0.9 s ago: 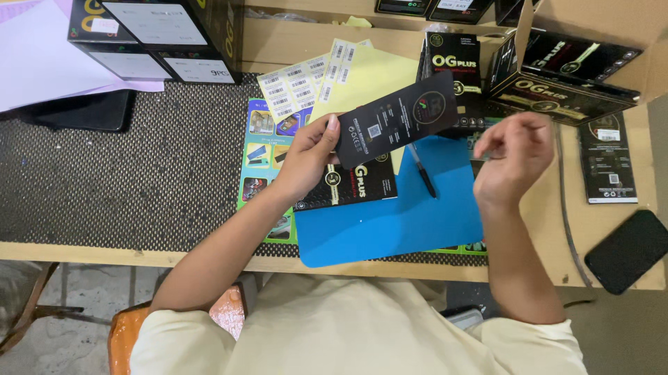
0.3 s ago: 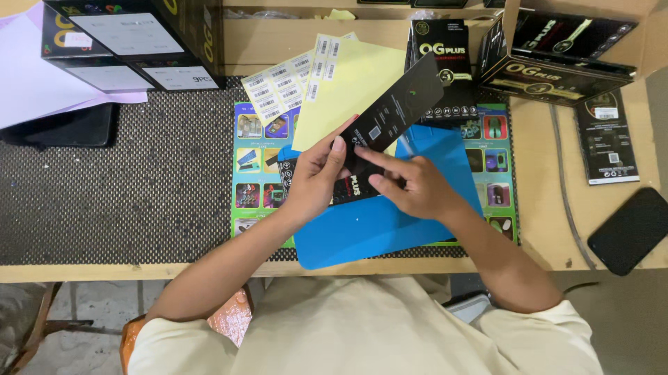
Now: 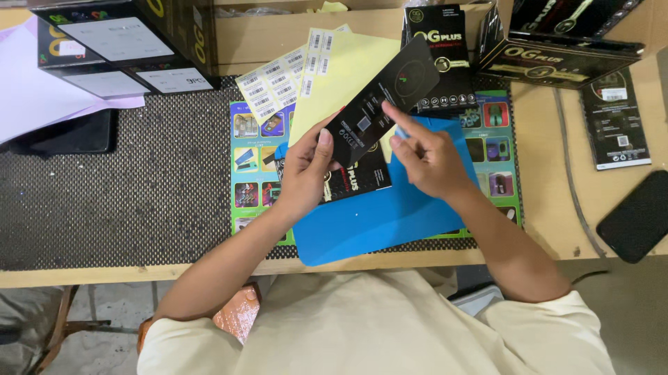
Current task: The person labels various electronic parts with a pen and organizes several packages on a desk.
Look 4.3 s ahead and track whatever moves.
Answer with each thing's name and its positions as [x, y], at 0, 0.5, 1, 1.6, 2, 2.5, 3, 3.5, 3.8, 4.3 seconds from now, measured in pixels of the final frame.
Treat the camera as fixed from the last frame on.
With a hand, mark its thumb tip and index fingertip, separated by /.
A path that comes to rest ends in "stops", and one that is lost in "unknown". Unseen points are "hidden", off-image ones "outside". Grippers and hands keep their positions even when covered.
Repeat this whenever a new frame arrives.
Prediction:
black-backed screen protector: [382, 102] [386, 104] [412, 115] [457, 90] [424, 106] hidden hidden hidden [414, 133] [399, 126]
black OG Plus sleeve package: [336, 177] [336, 177] [336, 177] [332, 166] [328, 142] [339, 148] [386, 124] [349, 165] [354, 165] [358, 191]
left hand: [325, 135]/[338, 113] [319, 133]/[336, 115] [337, 139]/[363, 124] [370, 192]/[367, 128] [373, 167]/[349, 107] [372, 169]/[360, 119] [392, 195]/[357, 119] [361, 186]/[387, 138] [375, 188]/[389, 134] [355, 208]/[400, 163]
right hand: [396, 143]/[383, 110] [465, 100]/[455, 58] [450, 116]/[446, 79] [502, 87]/[547, 65] [469, 101]/[499, 81] [375, 159]/[393, 123] [422, 137]/[463, 102] [404, 148]/[403, 148] [417, 143]/[420, 152] [459, 160]/[421, 120]

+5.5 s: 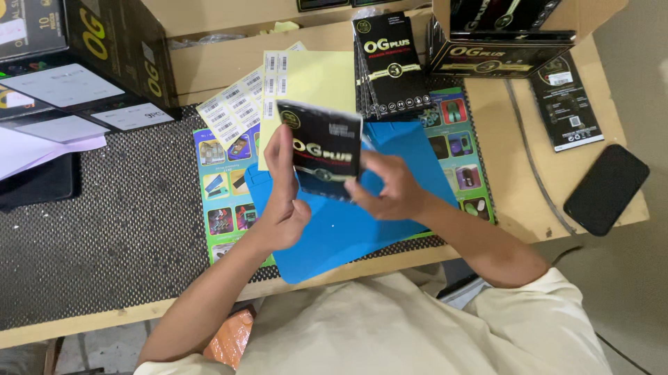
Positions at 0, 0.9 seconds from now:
black OG Plus sleeve package: [324, 151] [489, 9]
left hand: [301, 205]/[285, 129] [334, 183]/[341, 143]
right hand: [346, 184]/[335, 157] [510, 16]/[492, 20]

